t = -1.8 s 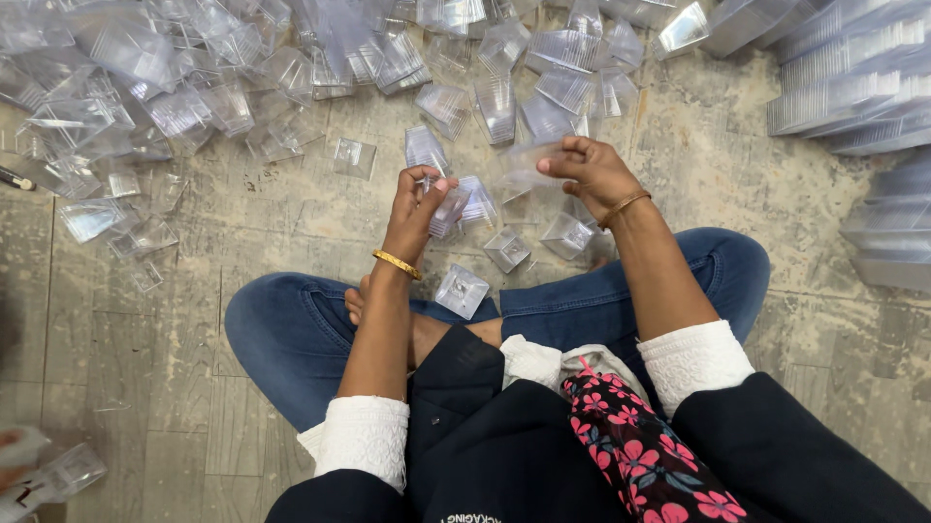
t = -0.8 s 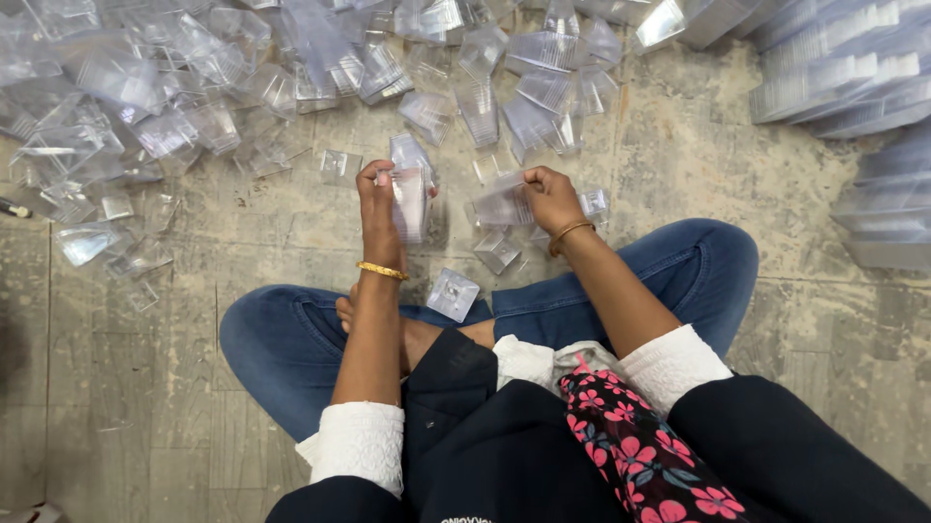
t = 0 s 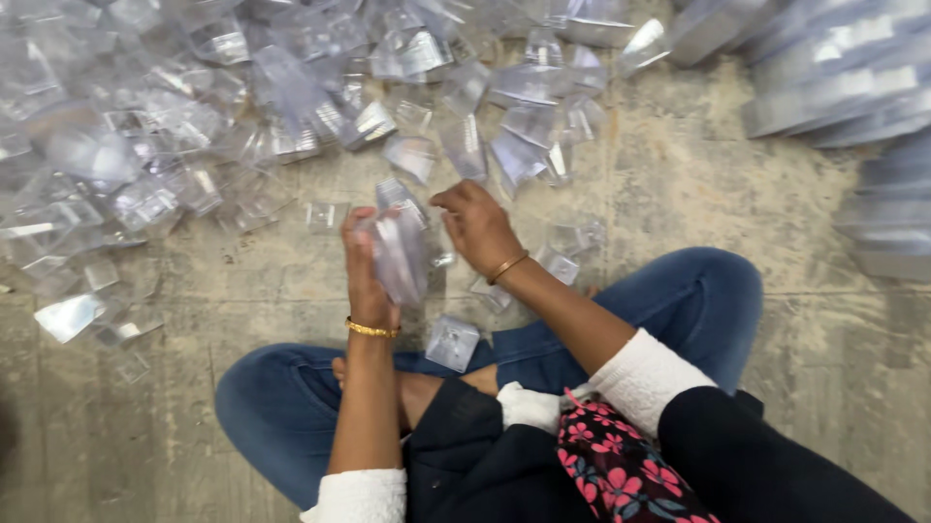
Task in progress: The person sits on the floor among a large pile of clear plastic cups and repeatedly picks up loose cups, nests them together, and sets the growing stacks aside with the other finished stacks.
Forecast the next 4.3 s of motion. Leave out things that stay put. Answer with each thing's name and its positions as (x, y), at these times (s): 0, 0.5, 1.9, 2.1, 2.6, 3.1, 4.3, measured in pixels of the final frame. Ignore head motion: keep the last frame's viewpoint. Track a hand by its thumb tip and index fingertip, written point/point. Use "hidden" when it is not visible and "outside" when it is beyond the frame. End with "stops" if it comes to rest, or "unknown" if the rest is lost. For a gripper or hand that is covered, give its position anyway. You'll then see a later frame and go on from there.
stack of clear plastic cups: (399, 256) (399, 249) (450, 273) (462, 265) (425, 242) (451, 241) (518, 243)
short stack of clear cups: (399, 200) (483, 197) hidden hidden hidden hidden hidden
short stack of clear cups: (516, 157) (516, 157) (530, 195) hidden hidden hidden hidden
left hand: (361, 236)/(371, 212) (360, 223)/(370, 215) (440, 236)/(450, 218) (453, 237)/(465, 223) (378, 219)/(393, 181) (419, 222)/(412, 191) (466, 211)/(510, 182)
right hand: (446, 217)/(437, 203) (505, 182)/(503, 178) (556, 186)/(544, 177) (492, 210)/(486, 218) (444, 305)/(457, 244) (459, 298)/(485, 233) (591, 309)/(621, 237)

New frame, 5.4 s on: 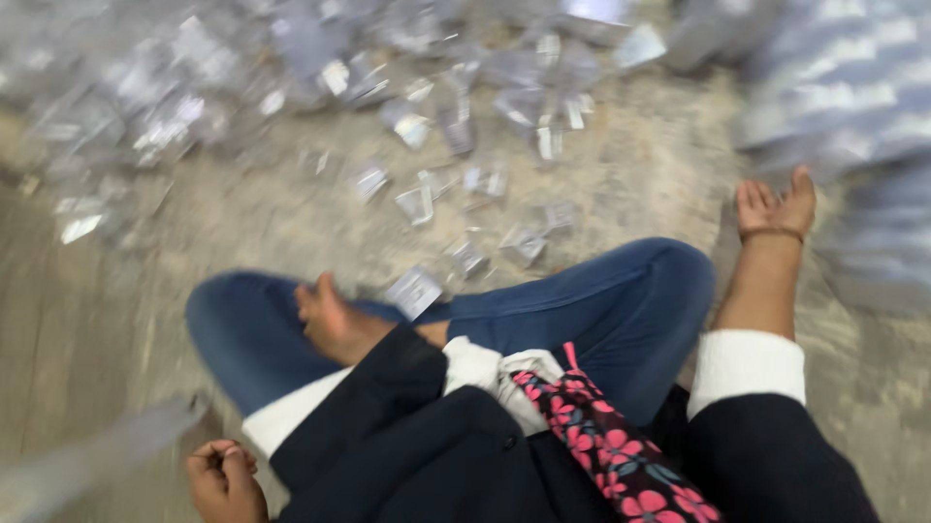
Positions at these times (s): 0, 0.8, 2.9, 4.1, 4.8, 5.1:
long stack of clear cups: (102, 459) (27, 440) hidden hidden hidden hidden
stack of nested clear cups: hidden hidden hidden (398, 206) (425, 218) (422, 219)
clear plastic cup: hidden hidden hidden (530, 130) (524, 130) (483, 150)
left hand: (234, 445)/(232, 448) (171, 386)/(102, 402) (399, 219)/(398, 212) (418, 212)/(389, 181) (415, 188)/(433, 192) (410, 184)/(430, 184)
right hand: (812, 153)/(781, 173) (693, 176)/(704, 162) unknown

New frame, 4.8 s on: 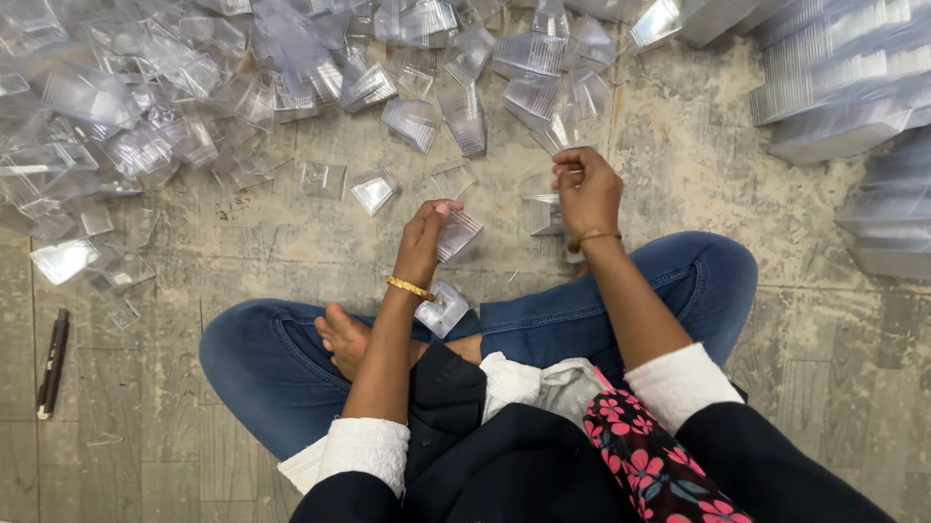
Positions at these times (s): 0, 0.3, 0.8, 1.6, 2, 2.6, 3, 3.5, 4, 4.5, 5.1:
stack of nested clear cups: (457, 235) (456, 238) (436, 229) (454, 240) (458, 250) (446, 280) (433, 280) (418, 265) (443, 282) (468, 319) (522, 331)
short stack of clear cups: (464, 119) (464, 119) (464, 124) (532, 197) (517, 224) (511, 251) (521, 242) (488, 289) (502, 253) (518, 271) (588, 301)
clear plastic cup: (557, 135) (518, 161) hidden hidden hidden hidden hidden hidden hidden hidden hidden
left hand: (445, 206)/(461, 207) (442, 204)/(460, 200) (412, 192)/(425, 197) (472, 237)/(460, 202) (489, 255)/(479, 219) (471, 290)/(469, 245) (456, 278)/(448, 236) (430, 264)/(420, 223) (462, 281)/(468, 243) (484, 282)/(500, 248) (554, 298)/(575, 271)
right hand: (561, 168)/(560, 154) (520, 183)/(523, 155) (470, 125)/(465, 86) (548, 199)/(541, 189) (540, 219)/(530, 221) (529, 256)/(521, 223) (527, 250)/(534, 217) (474, 313)/(487, 258) (512, 300)/(517, 222) (532, 317)/(536, 242) (609, 339)/(619, 272)

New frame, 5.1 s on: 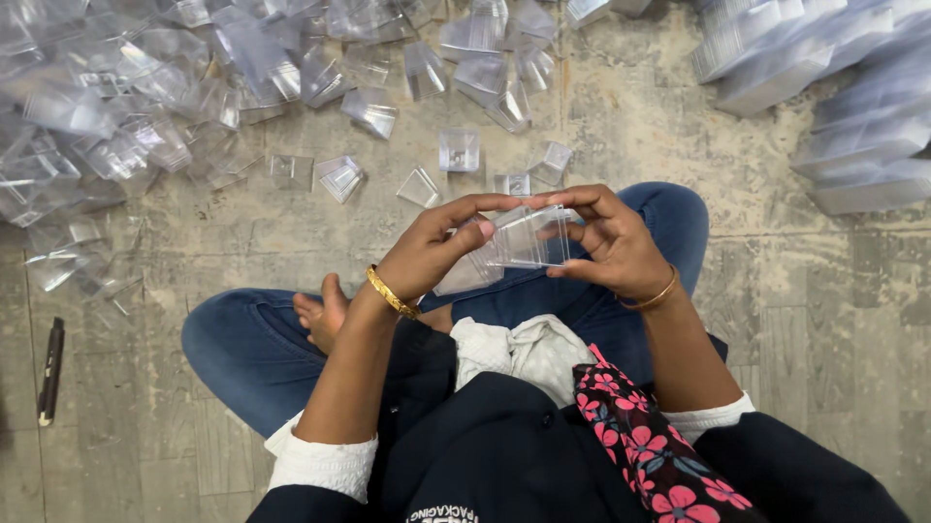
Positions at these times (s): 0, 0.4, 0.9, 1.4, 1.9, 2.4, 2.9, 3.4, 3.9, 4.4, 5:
stack of nested clear cups: (468, 267) (498, 276) (508, 278) (503, 274) (365, 270) (478, 292) (478, 269) (469, 253) (467, 217) (435, 209) (488, 222)
short stack of clear cups: (531, 237) (561, 249) (584, 256) (595, 253) (460, 251) (519, 271) (537, 244) hidden hidden hidden hidden
short stack of clear cups: hidden hidden hidden hidden hidden hidden hidden hidden (486, 70) (507, 89) (588, 128)
left hand: (492, 230)/(514, 207) (528, 242)/(552, 220) (537, 248)/(565, 226) (515, 242)/(541, 219) (376, 241)/(394, 210) (500, 267)/(521, 236) (496, 248)/(502, 200) (459, 211)/(476, 205) (452, 181)/(456, 173) (416, 167)/(435, 175) (488, 180)/(497, 181)
right hand: (555, 271)/(553, 202) (582, 285)/(583, 213) (603, 293)/(611, 223) (600, 285)/(621, 218) (475, 268)/(483, 222) (536, 316)/(526, 236) (558, 283)/(556, 213) (528, 186)/(522, 151) (499, 159)/(507, 146) (525, 112)/(523, 99) (598, 118)/(598, 109)

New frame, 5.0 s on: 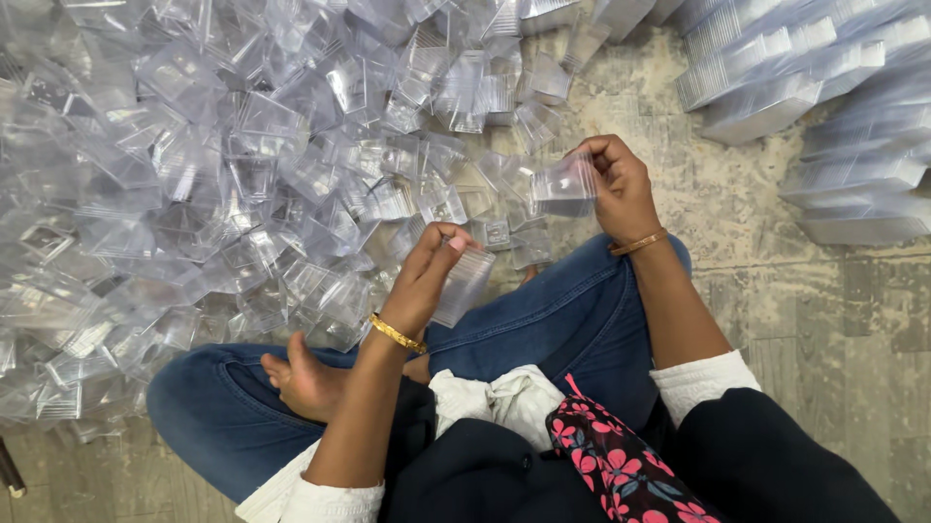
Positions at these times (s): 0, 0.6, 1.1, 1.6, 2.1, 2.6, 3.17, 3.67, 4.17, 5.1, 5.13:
stack of nested clear cups: (460, 285) (482, 278) (471, 273) (476, 279) (440, 273) (436, 279) (484, 283) (493, 290) (552, 265) hidden hidden
short stack of clear cups: (537, 122) (538, 117) (495, 217) hidden hidden hidden hidden hidden hidden hidden hidden
short stack of clear cups: hidden hidden (500, 94) (500, 94) (500, 94) (520, 131) (511, 222) hidden hidden hidden hidden
left hand: (458, 243)/(469, 240) (476, 239)/(486, 228) (460, 227)/(472, 221) (462, 238)/(471, 211) (404, 219)/(433, 215) (422, 226)/(439, 220) (485, 238)/(487, 204) (481, 248)/(503, 219) (501, 215)/(531, 205) (344, 311)/(333, 313) (345, 313)/(333, 314)
right hand: (576, 167)/(575, 157) (550, 134)/(544, 113) (501, 212)/(492, 205) (500, 211)/(491, 207) (525, 118)/(523, 103) (553, 138)/(556, 130) (549, 209)/(536, 200) (552, 221)/(530, 213) (541, 304)/(571, 235) (534, 220)/(522, 208) (499, 264)/(482, 240)

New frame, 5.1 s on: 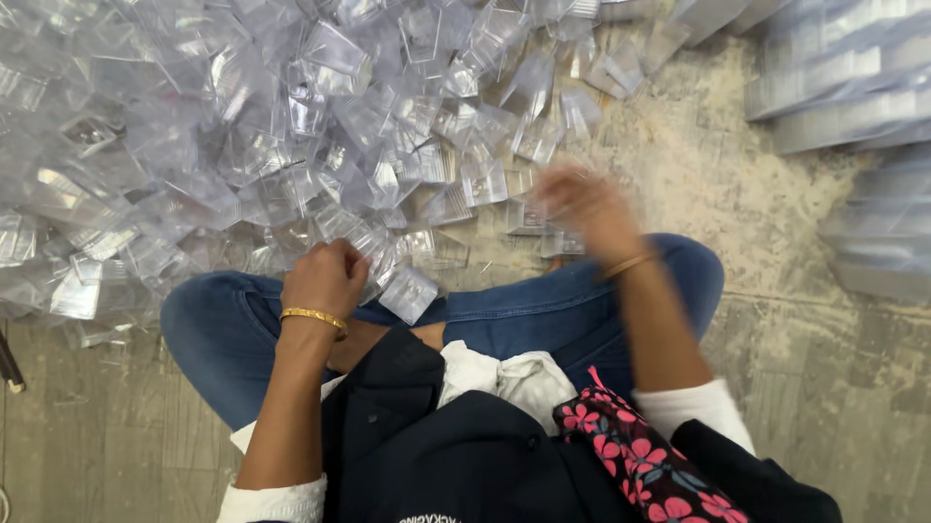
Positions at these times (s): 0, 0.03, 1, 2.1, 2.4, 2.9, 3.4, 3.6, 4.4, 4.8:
clear square plastic cup: (407, 293) (407, 293) hidden (430, 274) (424, 277) (424, 276) (429, 285) (429, 282) (419, 271) (425, 282)
clear plastic cup: hidden hidden hidden hidden hidden hidden hidden hidden (510, 174) (498, 216)
left hand: (365, 260)/(353, 260) (365, 262)/(352, 262) (395, 292)/(358, 248) (434, 263)/(429, 230) (430, 249)/(442, 245) (427, 239)/(440, 235) (436, 253)/(449, 233) (437, 252)/(441, 244) (412, 236)/(415, 233) (427, 248)/(432, 237)
right hand: (570, 206)/(559, 193) (525, 244)/(513, 217) (805, 334)/(805, 330) (529, 222)/(533, 207) (490, 237)/(499, 222) (497, 221)/(501, 201) (458, 271)/(460, 269) (487, 229)/(491, 231) (496, 188)/(531, 141) (515, 229)/(514, 205)

